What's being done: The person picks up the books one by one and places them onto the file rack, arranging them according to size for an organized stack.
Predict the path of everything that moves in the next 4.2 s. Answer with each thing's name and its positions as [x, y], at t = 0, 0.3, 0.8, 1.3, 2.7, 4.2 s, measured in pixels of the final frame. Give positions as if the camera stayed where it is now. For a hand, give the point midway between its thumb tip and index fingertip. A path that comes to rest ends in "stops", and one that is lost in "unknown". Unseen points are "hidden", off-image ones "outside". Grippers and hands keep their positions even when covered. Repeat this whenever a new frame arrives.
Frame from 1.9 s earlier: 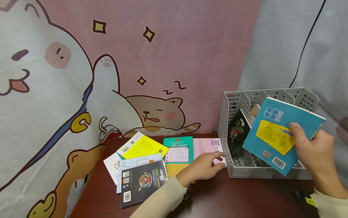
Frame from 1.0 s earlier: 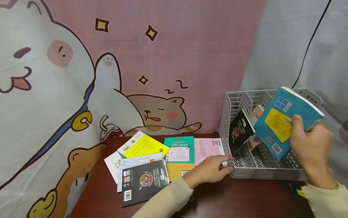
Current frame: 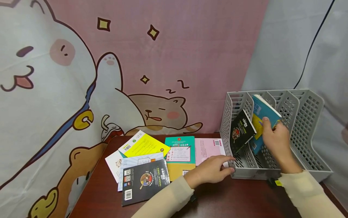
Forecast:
blue book with yellow patch: [263, 122] [259, 123] [256, 126] [255, 126] [264, 126] [264, 126]
left hand: [239, 166] [238, 166] [238, 166] [238, 165] [226, 158] [143, 164]
right hand: [268, 120] [264, 123] [261, 125] [258, 122] [249, 128] [176, 171]

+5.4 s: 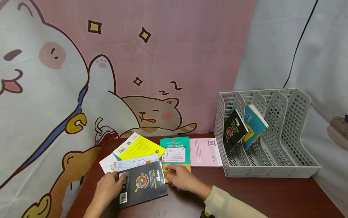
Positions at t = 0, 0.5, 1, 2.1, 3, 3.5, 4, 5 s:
black book with round emblem: [142, 183] [147, 179] [159, 174] [193, 147] [195, 159] [192, 162] [190, 154] [195, 149]
left hand: [124, 177] [129, 174] [141, 164] [178, 140] [186, 151] [190, 155] [187, 149] [191, 145]
right hand: [166, 174] [169, 168] [173, 161] [212, 135] [205, 138] [201, 140] [209, 135] [204, 133]

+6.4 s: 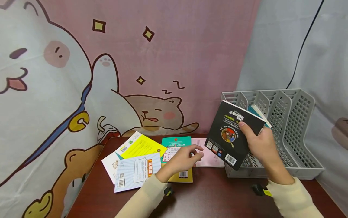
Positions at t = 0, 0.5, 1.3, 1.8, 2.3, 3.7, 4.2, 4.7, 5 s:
black book with round emblem: [233, 134] [251, 133] [249, 127] [239, 121] [233, 119] [230, 129] [235, 131] stops
left hand: [206, 154] [222, 156] [232, 156] [232, 156] [232, 155] [231, 155] [231, 156] [222, 151] [210, 147]
right hand: [243, 124] [262, 124] [260, 119] [250, 109] [240, 110] [232, 119] [233, 121] [215, 136] [207, 141]

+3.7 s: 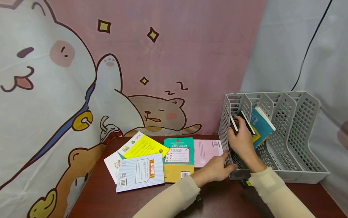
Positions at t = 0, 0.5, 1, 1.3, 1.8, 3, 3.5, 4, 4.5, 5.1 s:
black book with round emblem: [233, 131] [240, 132] stops
green and yellow book: [178, 159] [178, 159] [178, 159] [178, 159] [178, 159] [179, 159] [182, 153] [192, 138] [192, 134] [191, 137]
left hand: [234, 157] [234, 158] [225, 152] [213, 149] [189, 143] [177, 151] [177, 150] [178, 141] [183, 136] [187, 142]
right hand: [235, 121] [237, 123] [218, 138] [210, 142] [201, 147] [189, 165] [193, 157] [206, 146] [208, 142] [207, 145]

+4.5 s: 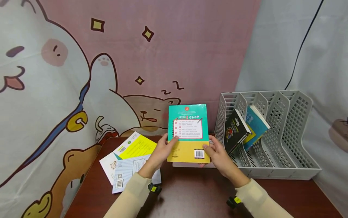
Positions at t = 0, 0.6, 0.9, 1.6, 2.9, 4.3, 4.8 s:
green and yellow book: [188, 133] [187, 136] [187, 136] [192, 143] [207, 146] [299, 144] [304, 134]
left hand: [179, 136] [184, 142] [184, 141] [187, 148] [193, 151] [226, 154] [230, 153]
right hand: [204, 141] [203, 145] [203, 145] [208, 133] [220, 131] [313, 130] [328, 121]

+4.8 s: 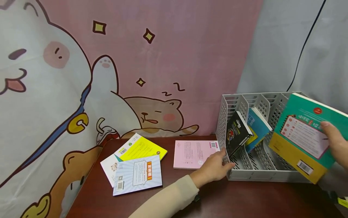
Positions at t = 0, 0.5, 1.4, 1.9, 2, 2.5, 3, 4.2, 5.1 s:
green and yellow book: [307, 136] [287, 124] [275, 129] [274, 131] [274, 132] [276, 129] stops
left hand: [232, 155] [232, 156] [233, 156] [233, 157] [232, 156] [230, 155] [218, 150] [182, 149] [177, 144]
right hand: [332, 123] [300, 119] [278, 126] [278, 127] [277, 123] [288, 117] [266, 124] [207, 163] [206, 166]

